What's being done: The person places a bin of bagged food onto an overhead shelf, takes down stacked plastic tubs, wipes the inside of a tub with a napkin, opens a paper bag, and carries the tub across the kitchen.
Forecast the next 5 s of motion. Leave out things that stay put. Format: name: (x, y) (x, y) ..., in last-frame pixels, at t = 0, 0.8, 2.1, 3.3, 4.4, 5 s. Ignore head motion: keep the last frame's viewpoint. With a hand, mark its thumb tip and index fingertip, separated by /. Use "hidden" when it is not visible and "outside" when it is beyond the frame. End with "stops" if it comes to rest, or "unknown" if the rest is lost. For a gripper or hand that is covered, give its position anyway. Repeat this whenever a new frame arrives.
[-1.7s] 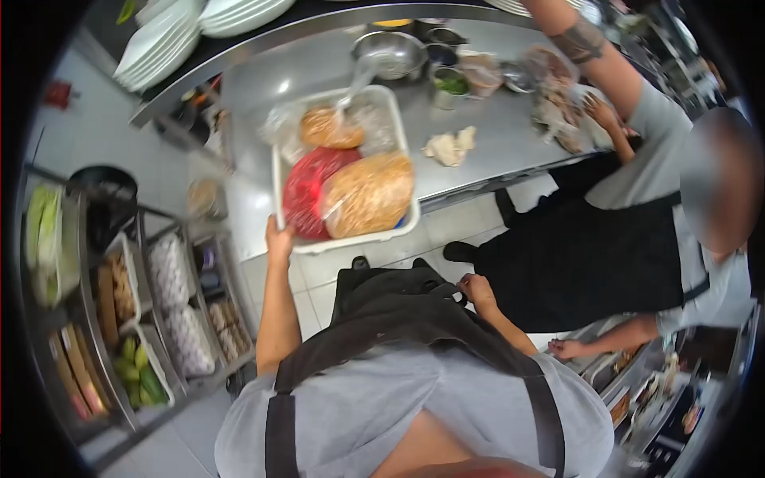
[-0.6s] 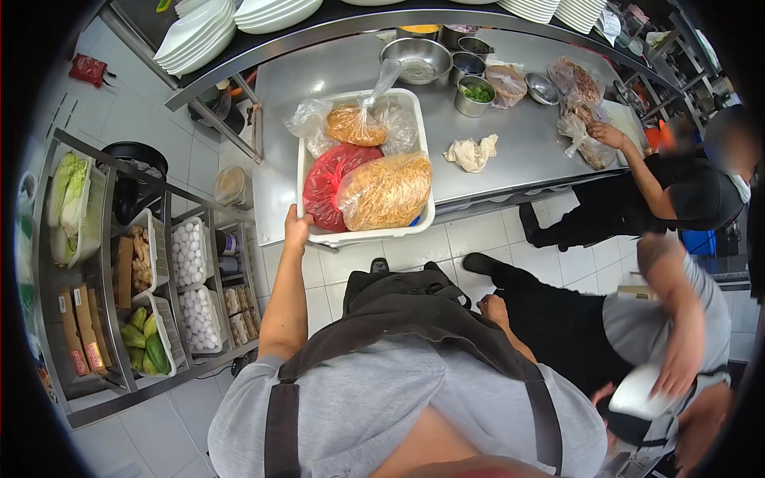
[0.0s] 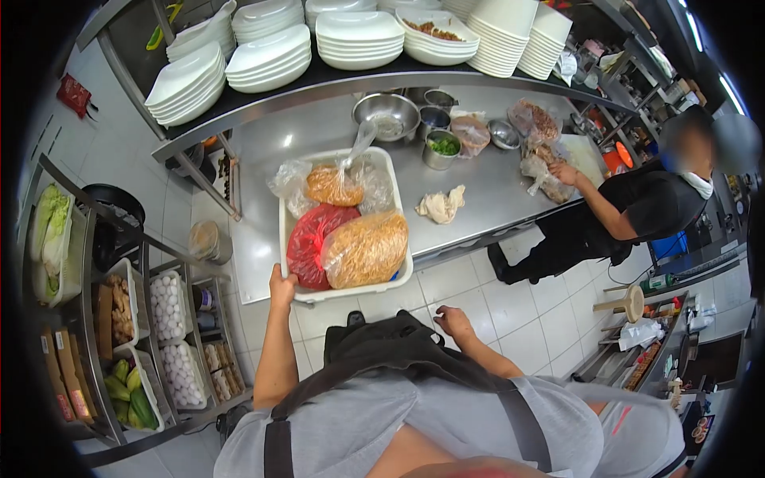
white plastic basket of bagged food: (342, 225) (341, 225) (275, 356) hidden hidden hidden
left hand: (293, 277)/(283, 264) (292, 277)/(286, 277) (304, 460)/(292, 462) unknown
right hand: (436, 317)/(438, 310) (400, 288)/(404, 272) (362, 326)/(349, 300) (387, 140)/(381, 121) (465, 289)/(467, 288) (495, 259)/(496, 259)

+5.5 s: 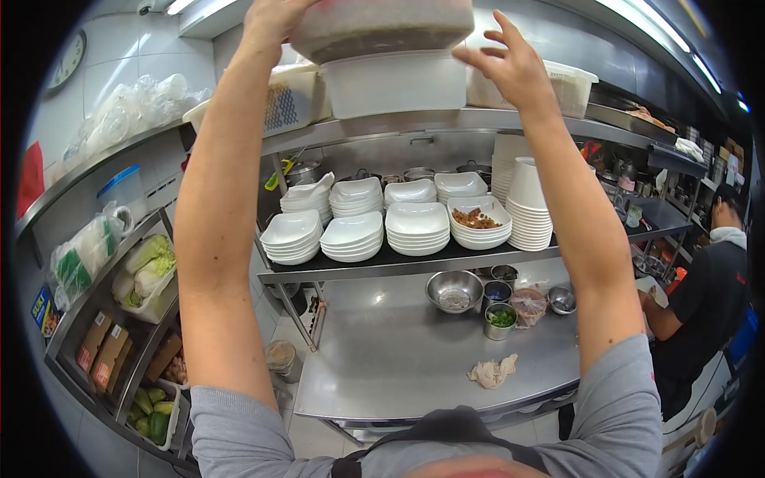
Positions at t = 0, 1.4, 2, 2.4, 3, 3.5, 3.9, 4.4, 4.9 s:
stacked tubs with pink and mint lids: (382, 24) (397, 28) (401, 18) (361, 28) (148, 239) (351, 404) (371, 381) (368, 363) (368, 363)
brown paper bag: hidden hidden hidden hidden hidden (350, 364) (350, 364) (331, 332) (288, 322)
left hand: outside outside/(329, 6) outside/(334, 11) outside unknown
right hand: (461, 56)/(490, 14) (457, 29)/(477, 24) (448, 17)/(478, 19) outside (464, 167)/(370, 135) (427, 387)/(409, 392) (425, 383)/(420, 388) (403, 358)/(410, 361) (365, 375)/(369, 372)

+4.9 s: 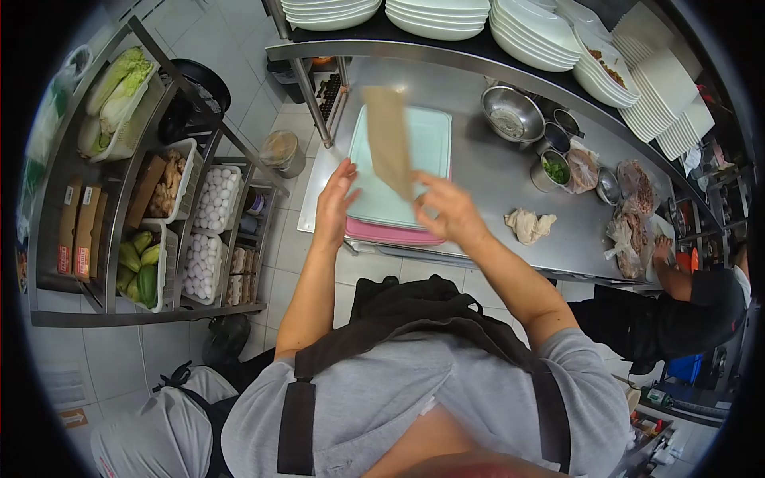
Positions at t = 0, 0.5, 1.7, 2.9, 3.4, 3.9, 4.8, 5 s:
brown paper bag: (388, 141) hidden hidden (592, 341) (616, 346) (629, 346) (606, 332) (597, 335)
clear plastic tub: hidden hidden hidden (516, 223) (530, 234) (530, 229) (533, 224) (530, 222)
clear plastic tub lid: hidden hidden hidden (522, 219) (534, 231) (532, 225) (529, 216) (520, 211)
left hand: (347, 183)/(352, 167) (373, 101)/(409, 70) unknown
right hand: (419, 207)/(426, 203) (564, 221)/(571, 212) (638, 255)/(631, 253) (541, 289)/(534, 287) (553, 297)/(553, 289) (554, 287)/(553, 282) (541, 275)/(535, 268) (537, 278)/(531, 273)

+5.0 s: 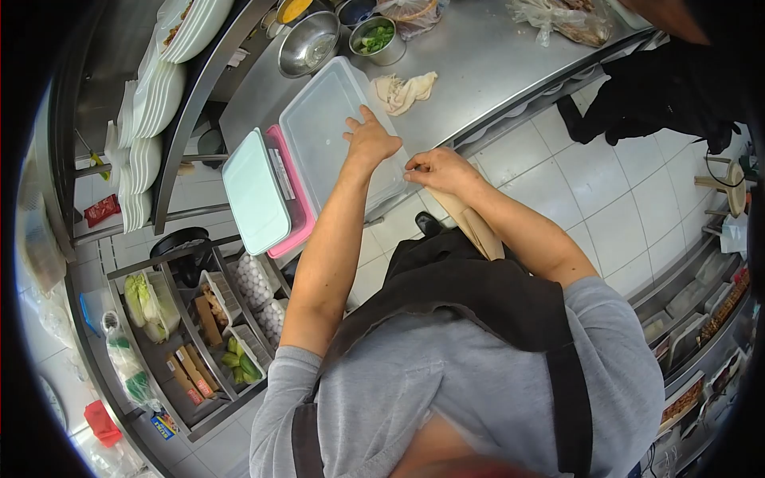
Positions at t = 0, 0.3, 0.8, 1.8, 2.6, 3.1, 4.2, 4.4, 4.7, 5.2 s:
brown paper bag: (471, 222) (460, 226) (465, 225) (455, 217) (462, 271) (544, 342) (639, 303) (671, 294) (691, 280) (723, 248)
clear plastic tub: (347, 139) (343, 142) (346, 137) (331, 146) (375, 139) (566, 207) (677, 244) (707, 239) (728, 229) (745, 213)
clear plastic tub lid: (339, 135) (329, 135) (282, 90) (260, 197) (254, 195) (254, 195) hidden hidden hidden hidden
left hand: (394, 144)/(357, 111) (388, 146)/(361, 107) (301, 139)/(294, 100) (237, 238)/(229, 227) (282, 169)/(280, 150) (430, 211)/(441, 184) (558, 182)/(550, 174) (585, 156)/(575, 149) (611, 145)/(600, 140) (681, 138)/(671, 133)
right hand: (408, 176)/(411, 169) (397, 191)/(406, 181) (400, 176)/(408, 175) (402, 161)/(419, 159) (480, 208)/(493, 218) (576, 298)/(575, 304) (666, 279)/(662, 284) (695, 270)/(691, 277) (718, 256)/(712, 264) (739, 232)/(735, 238)

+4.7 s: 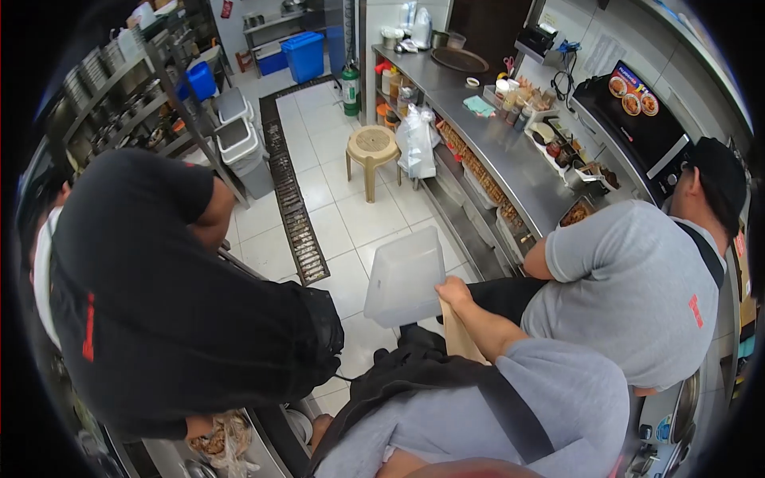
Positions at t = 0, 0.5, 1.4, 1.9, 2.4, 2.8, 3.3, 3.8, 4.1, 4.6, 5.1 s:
brown paper bag: (460, 335) (429, 246) (361, 113) (339, 81) (304, 59) (290, 42) (263, 34) (239, 45) (227, 50) (222, 53) (224, 43)
clear plastic tub: (406, 277) (389, 201) (317, 95) (308, 71) (273, 53) (261, 38) (233, 34) (209, 51) (200, 58) (193, 67) (193, 67)
left hand: (335, 416)/(331, 415) (320, 319)/(317, 324) (269, 209)/(266, 215) (266, 151)/(264, 156) (259, 125)/(258, 132) (244, 92)/(243, 95) (247, 89)/(249, 92) (245, 79)/(244, 82) (223, 64)/(224, 69) (195, 12)/(193, 11) (172, 5)/(168, 5)
right hand: (436, 286)/(445, 285) (411, 206)/(418, 209) (348, 97)/(353, 100) (330, 72)/(335, 75) (296, 51)/(300, 53) (286, 37)/(288, 37) (255, 32)/(255, 32) (225, 44)/(226, 45) (213, 49)/(215, 50) (208, 54)/(209, 56) (211, 45)/(211, 46)

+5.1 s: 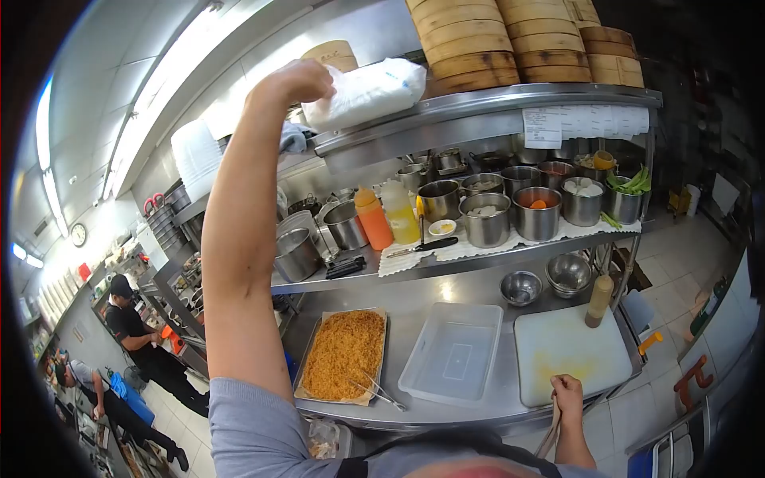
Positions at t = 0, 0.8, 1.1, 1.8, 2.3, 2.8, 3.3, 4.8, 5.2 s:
brown paper bag: (550, 433) (556, 426) (555, 424) (551, 425) (550, 423) (550, 423) (550, 424) (547, 425) (511, 274)
white plastic pack of napkins: (366, 93) (360, 96) (369, 90) (373, 88) (376, 88) (377, 87) (378, 86) (367, 87) (381, 85)
left hand: (330, 93)/(324, 87) (307, 113)/(328, 91) (321, 95)/(330, 87) (329, 84)/(334, 78) (330, 80)/(333, 75) (333, 82)/(340, 77) (327, 64)/(333, 59) (324, 54)/(322, 51) (337, 54)/(335, 51)
right hand: (552, 380)/(552, 383) (557, 380)/(555, 383) (555, 374)/(553, 377) (551, 374)/(549, 378) (547, 373)/(545, 377) (548, 374)/(546, 377) (546, 374)/(544, 376) (539, 367)/(538, 368) (447, 192)/(452, 148)

